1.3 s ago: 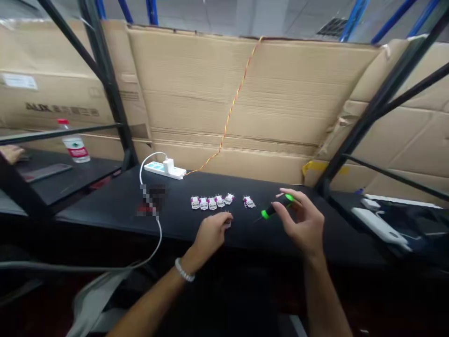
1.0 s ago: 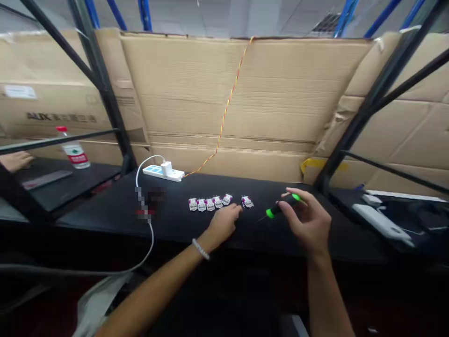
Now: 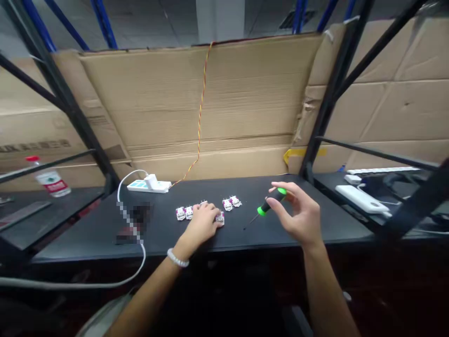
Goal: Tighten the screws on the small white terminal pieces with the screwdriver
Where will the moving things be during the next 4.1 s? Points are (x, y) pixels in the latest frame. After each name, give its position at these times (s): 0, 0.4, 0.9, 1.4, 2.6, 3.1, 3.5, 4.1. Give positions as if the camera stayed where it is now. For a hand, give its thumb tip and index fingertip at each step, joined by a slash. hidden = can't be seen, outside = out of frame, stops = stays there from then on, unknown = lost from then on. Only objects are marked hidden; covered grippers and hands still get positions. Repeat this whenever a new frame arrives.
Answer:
green and black screwdriver: (268, 204) (268, 205) (271, 205) (271, 205) (272, 206) (281, 210) (249, 219) (239, 221)
white and purple terminal piece: (220, 218) (221, 228) stops
left hand: (220, 222)/(220, 219) (210, 207)/(213, 207) (211, 202)/(211, 201) (211, 201)/(213, 203) (212, 214)/(217, 214) (227, 205)/(224, 206) (230, 206)/(227, 207) (221, 211)/(224, 213)
right hand: (267, 199)/(270, 186) (267, 200)/(269, 186) (269, 200)/(271, 186) (270, 200)/(272, 187) (271, 202)/(273, 188) (276, 202)/(265, 191) (232, 211)/(229, 209) (226, 215)/(223, 215)

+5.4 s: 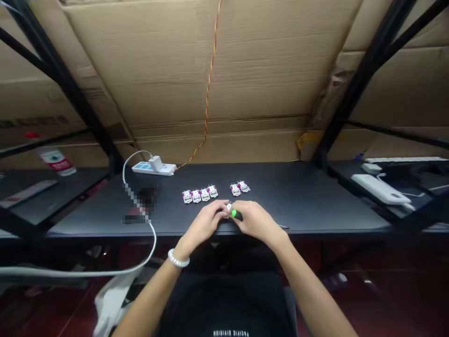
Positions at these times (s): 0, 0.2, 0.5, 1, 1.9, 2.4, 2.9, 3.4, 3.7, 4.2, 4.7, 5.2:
green and black screwdriver: (239, 216) (238, 216) (238, 218) (241, 218) (242, 219) (242, 219) (260, 210) (255, 197) (248, 197) (242, 197) stops
left hand: (225, 212)/(228, 216) (226, 212)/(228, 218) (225, 213)/(227, 219) (227, 216)/(230, 221) (228, 218)/(231, 219) (228, 220)/(231, 221) (227, 221)/(231, 223) stops
right hand: (231, 217)/(228, 217) (231, 218)/(229, 218) (233, 220)/(229, 221) (234, 220)/(229, 219) (234, 221)/(231, 220) (235, 222)/(232, 222) (250, 216)/(239, 207) (257, 191)/(258, 175) (249, 191)/(249, 178) (245, 189)/(244, 170) (241, 185)/(237, 165) (241, 188)/(249, 162)

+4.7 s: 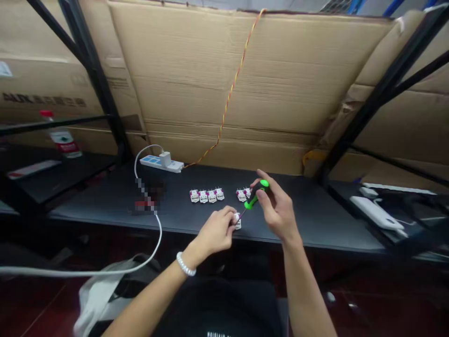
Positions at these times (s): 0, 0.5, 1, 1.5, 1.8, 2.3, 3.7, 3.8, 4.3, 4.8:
green and black screwdriver: (253, 198) (254, 201) (246, 199) (243, 196) (244, 198) (243, 197) (246, 198) (247, 201) (245, 199) (244, 195)
right hand: (258, 191)/(255, 172) (257, 194)/(266, 171) (243, 194)/(245, 177) (243, 191)/(239, 175) (241, 194)/(239, 178) (247, 197)/(240, 172) (247, 193)/(238, 181) (244, 195)/(241, 186) (242, 194)/(237, 181) (245, 195)/(238, 170)

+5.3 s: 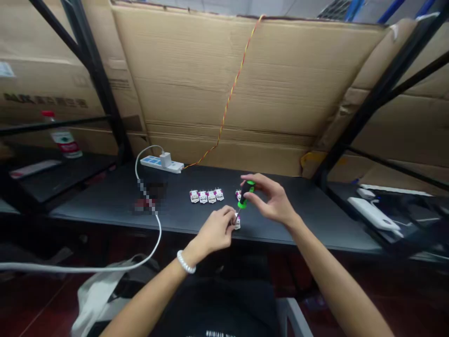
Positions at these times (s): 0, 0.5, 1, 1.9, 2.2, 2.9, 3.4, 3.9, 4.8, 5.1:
green and black screwdriver: (244, 198) (242, 196) (243, 197) (245, 199) (248, 198) (247, 201) (245, 195) (243, 197) (272, 185) (298, 189)
left hand: (230, 226)/(236, 225) (230, 226)/(236, 224) (231, 227)/(237, 225) (234, 226)/(237, 226) (234, 225)/(238, 225) (234, 226)/(239, 224) (234, 226)/(238, 223) (234, 226)/(238, 223) (236, 221)/(237, 219) (225, 195)/(227, 189)
right hand: (246, 194)/(239, 177) (241, 196)/(237, 178) (246, 195)/(240, 175) (241, 198)/(240, 178) (240, 193)/(244, 181) (241, 200)/(238, 185) (244, 199)/(238, 174) (247, 197)/(236, 175) (277, 185)/(280, 164) (306, 187)/(314, 175)

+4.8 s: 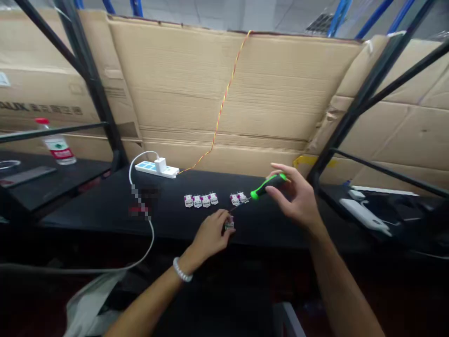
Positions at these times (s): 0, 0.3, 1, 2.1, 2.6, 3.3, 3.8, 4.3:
green and black screwdriver: (262, 189) (288, 192) (296, 195) (294, 197) (286, 197) (284, 197) (283, 197) (296, 196)
left hand: (231, 226)/(232, 223) (219, 199)/(222, 194) (208, 200)/(213, 196) (216, 202)/(220, 206) (208, 224)/(216, 224) (204, 242)/(210, 248) (225, 224)/(228, 230) (230, 222)/(234, 230)
right hand: (267, 189)/(269, 168) (295, 190)/(302, 179) (303, 192)/(309, 181) (296, 196)/(307, 183) (288, 197)/(298, 183) (286, 197)/(296, 184) (287, 195)/(295, 183) (301, 193)/(310, 182)

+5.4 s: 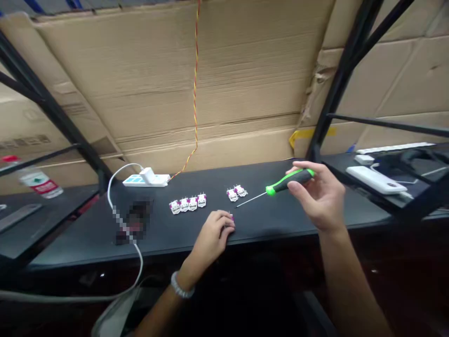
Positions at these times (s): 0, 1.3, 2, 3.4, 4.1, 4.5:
green and black screwdriver: (281, 185) (260, 195) (254, 198) (251, 202) (248, 205) (237, 202)
right hand: (285, 182)/(293, 165) (265, 192)/(266, 168) (259, 198)/(259, 171) (257, 204)/(258, 174) (255, 206)/(254, 176) (236, 198)/(229, 177)

